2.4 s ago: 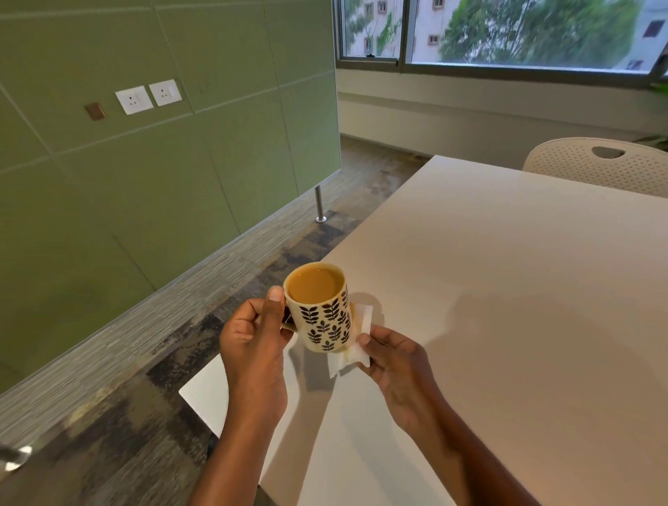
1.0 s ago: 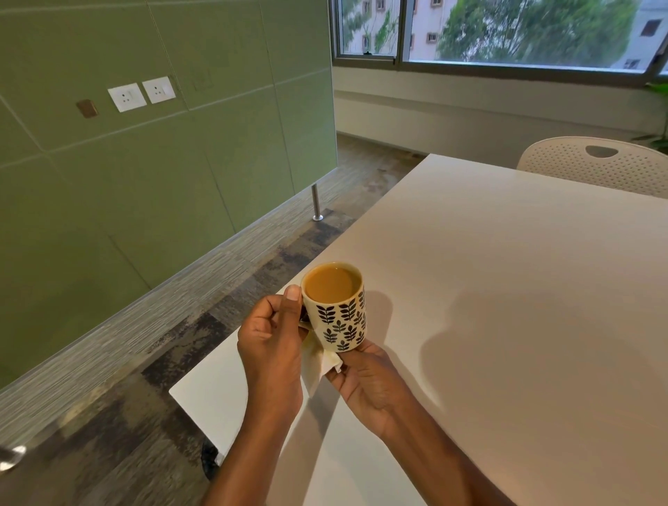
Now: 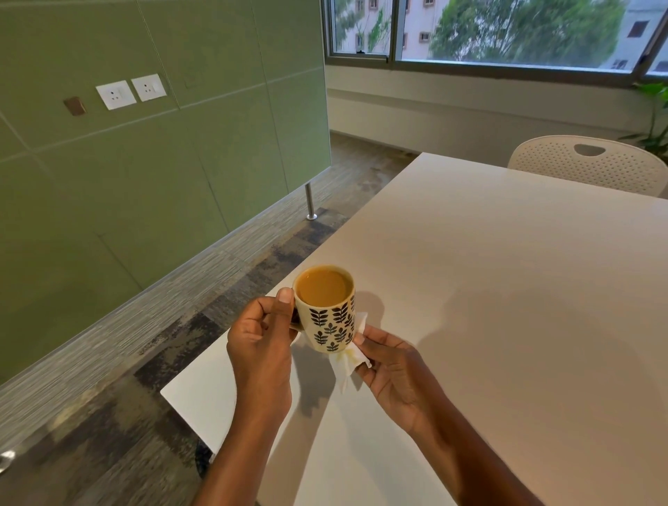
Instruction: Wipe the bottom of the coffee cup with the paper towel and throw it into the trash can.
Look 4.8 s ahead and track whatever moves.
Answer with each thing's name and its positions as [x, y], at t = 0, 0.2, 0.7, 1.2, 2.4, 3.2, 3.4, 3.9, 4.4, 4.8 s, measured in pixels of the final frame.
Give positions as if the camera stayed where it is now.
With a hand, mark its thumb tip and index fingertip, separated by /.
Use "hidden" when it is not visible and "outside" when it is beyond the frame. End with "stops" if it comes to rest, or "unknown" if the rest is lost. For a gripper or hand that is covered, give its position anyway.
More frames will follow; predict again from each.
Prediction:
leaf-patterned coffee cup: [327, 309] [332, 311] [342, 307] [334, 297] [362, 272] [379, 279] [380, 282] stops
stained paper towel: [350, 357] [351, 355] [321, 356] [341, 362] [434, 339] [425, 345] [424, 345] [421, 344] [416, 340] [402, 333]
left hand: [284, 292]/[294, 311] [289, 293]/[299, 312] [299, 289]/[311, 306] [293, 281]/[302, 300] [332, 262]/[339, 277] [351, 272]/[357, 286] [352, 274]/[356, 289] [354, 277]/[359, 291] [356, 279]/[355, 287] [368, 341]/[393, 352]
right hand: [353, 340]/[344, 327] [354, 334]/[345, 320] [331, 331]/[326, 310] [349, 346]/[341, 328] [446, 343]/[433, 330] [434, 349]/[424, 335] [433, 349]/[423, 336] [430, 346]/[420, 335] [429, 342]/[417, 328] [417, 330]/[405, 314]

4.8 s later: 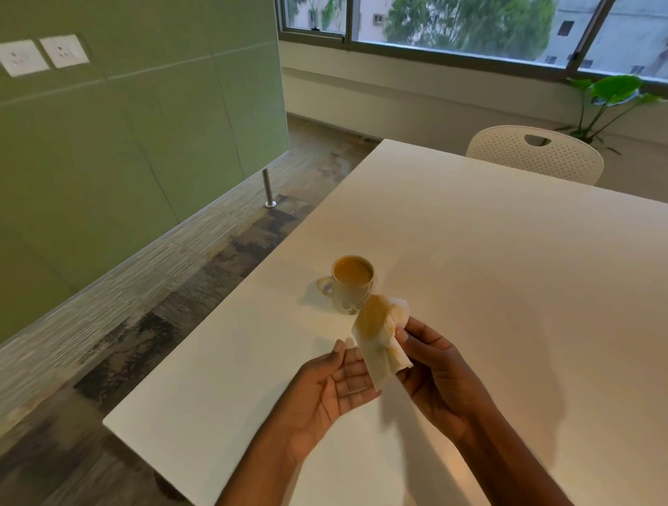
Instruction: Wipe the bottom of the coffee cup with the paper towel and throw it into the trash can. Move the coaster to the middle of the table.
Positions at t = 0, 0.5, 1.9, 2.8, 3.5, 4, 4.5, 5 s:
stained paper towel: [380, 336] [328, 358] [110, 409] [165, 444] [174, 445] [174, 445] hidden hidden
left hand: [344, 346]/[370, 355] [315, 407]/[317, 392] [30, 425]/[48, 407] [121, 447]/[131, 441] [111, 439]/[119, 443] [127, 334]/[130, 324] [202, 220]/[201, 204] [387, 184]/[394, 161]
right hand: [397, 334]/[382, 316] [357, 375]/[346, 351] [68, 390]/[59, 396] [133, 393]/[141, 396] [114, 383]/[113, 381] [119, 315]/[129, 290] [218, 217]/[211, 210] [428, 188]/[416, 179]

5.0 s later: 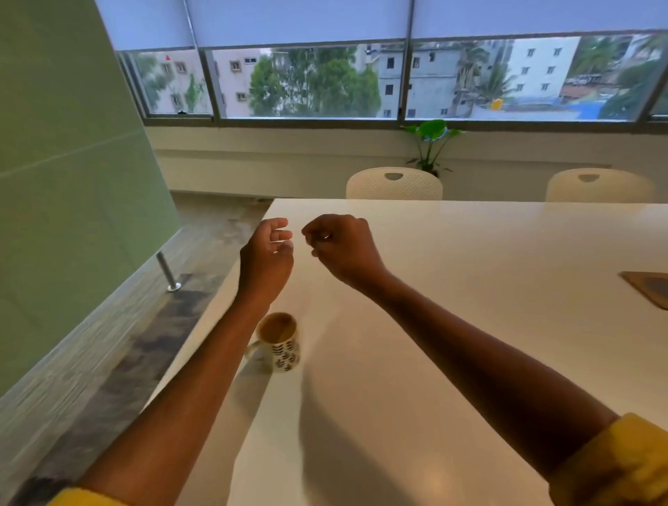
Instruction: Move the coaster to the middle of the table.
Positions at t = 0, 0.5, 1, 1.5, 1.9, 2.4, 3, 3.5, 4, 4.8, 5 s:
square wooden coaster with mesh center: [651, 288] [651, 288] [651, 288] [651, 288] [663, 291] [657, 292] [648, 288] [551, 280] [488, 303] [483, 328] [484, 328]
left hand: [285, 241]/[285, 221] [506, 226]/[496, 210] [640, 258]/[630, 241] outside/[643, 265] outside/[647, 289] outside/[646, 290] [635, 298]/[634, 292] [545, 289]/[534, 286] [475, 308]/[464, 303] [469, 330]/[459, 325] [468, 329]/[460, 328]
right hand: [318, 237]/[306, 232] [556, 205]/[550, 193] outside outside outside outside outside [595, 273]/[602, 270] [527, 303]/[533, 295] [515, 330]/[519, 324] [516, 331]/[521, 324]

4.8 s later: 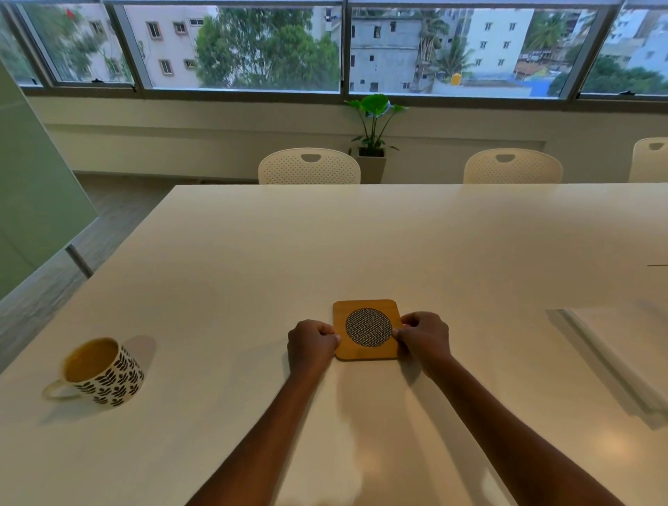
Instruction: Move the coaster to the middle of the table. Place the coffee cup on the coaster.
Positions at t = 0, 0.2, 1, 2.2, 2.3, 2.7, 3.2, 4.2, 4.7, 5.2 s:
leaf-patterned coffee cup: [102, 372] [102, 372] [102, 372] [102, 369] [110, 367] [180, 341] [299, 309] [373, 308] stops
left hand: [339, 337]/[332, 331] [339, 336]/[333, 334] [228, 335]/[234, 329] [56, 387]/[66, 385] [65, 385]/[73, 382] [139, 356]/[144, 353] [267, 311]/[269, 311] [342, 304]/[348, 303] stops
right hand: [392, 332]/[399, 324] [393, 333]/[401, 324] [312, 311]/[322, 293] [83, 402]/[111, 344] [89, 400]/[118, 341] [166, 374]/[190, 319] [290, 337]/[309, 292] [363, 329]/[379, 290] stops

